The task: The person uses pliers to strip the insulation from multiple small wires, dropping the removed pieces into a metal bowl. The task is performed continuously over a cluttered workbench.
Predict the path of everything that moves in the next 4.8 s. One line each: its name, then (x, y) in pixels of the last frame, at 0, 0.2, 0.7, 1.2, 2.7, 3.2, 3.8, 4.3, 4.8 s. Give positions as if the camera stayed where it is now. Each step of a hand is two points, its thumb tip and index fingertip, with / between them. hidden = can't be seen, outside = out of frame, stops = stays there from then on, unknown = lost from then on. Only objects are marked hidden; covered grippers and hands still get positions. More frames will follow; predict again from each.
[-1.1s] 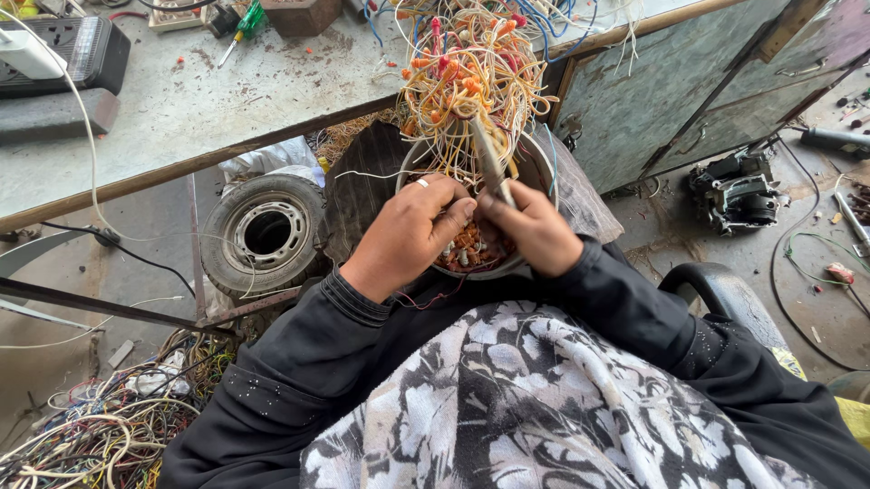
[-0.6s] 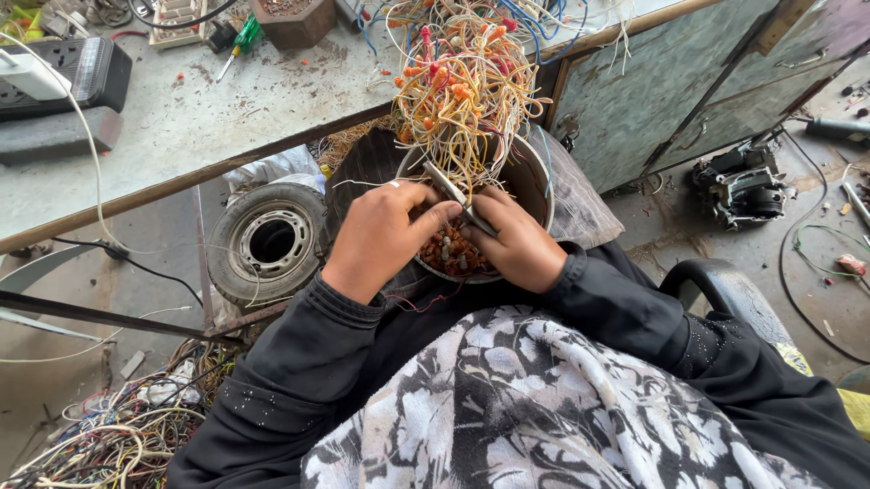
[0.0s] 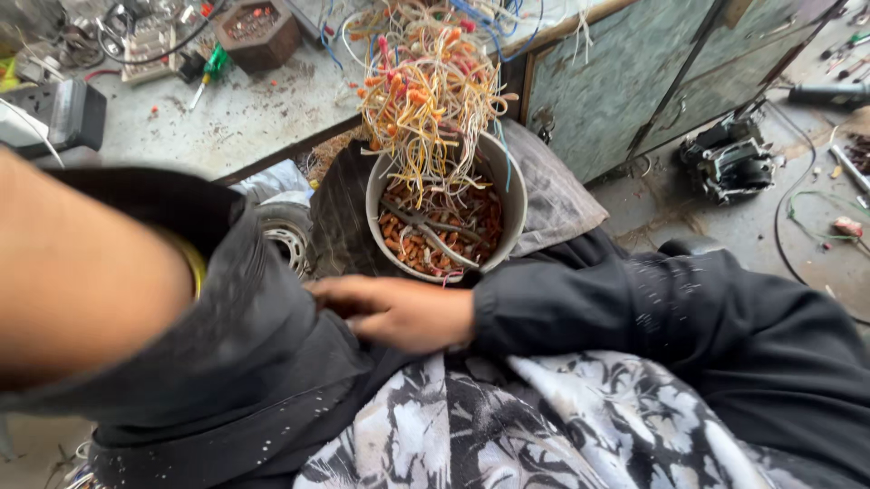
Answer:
metal long-nose pliers: (420, 223) (420, 223) (420, 223) (420, 223) (407, 211) (427, 181) (463, 150) (449, 177) (439, 186)
thin wire with orange end piece: hidden hidden hidden hidden hidden (364, 110) (378, 133) (379, 131) (393, 159)
left hand: (131, 207)/(171, 194) (102, 123)/(144, 122) outside (273, 7)/(282, 21) (369, 127)/(360, 118) (373, 111)/(354, 103) (381, 141)/(378, 124) (391, 135)/(382, 121) (394, 164)/(392, 146)
right hand: (344, 331)/(297, 296) (337, 347)/(294, 326) (353, 357)/(328, 354) (394, 343)/(361, 328) (454, 216)/(452, 203) (469, 189)/(449, 200) (491, 183)/(463, 165) (473, 214)/(450, 194) (459, 217)/(444, 210)

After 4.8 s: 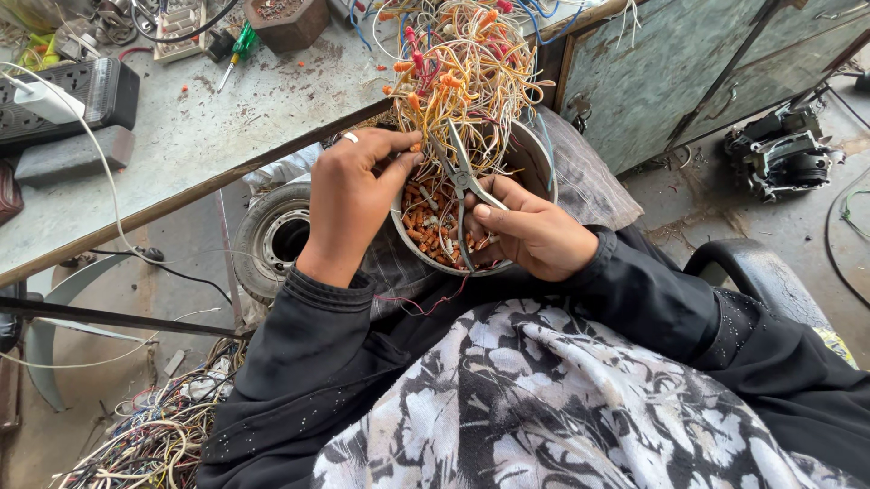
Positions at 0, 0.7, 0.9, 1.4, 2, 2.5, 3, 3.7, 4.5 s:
metal long-nose pliers: (462, 178) (446, 191) (450, 186) (420, 212) (412, 197) (413, 198) (395, 204) stops
thin wire with orange end piece: (416, 147) (408, 164) (400, 159) (374, 145) (409, 178) hidden hidden hidden hidden
left hand: (416, 152)/(416, 134) (409, 170)/(408, 151) (405, 166)/(403, 145) (380, 154)/(373, 134) (415, 182)/(413, 169) (418, 188)/(409, 177) (415, 195)/(406, 180) (409, 193)/(399, 184) (412, 197)/(403, 187)
right hand: (481, 209)/(467, 201) (478, 213)/(461, 208) (477, 210)/(466, 203) (468, 239)/(456, 228) (468, 220)/(449, 207) (463, 212)/(458, 211) (461, 210)/(451, 211) (468, 184)/(449, 190) (468, 191)/(451, 214)

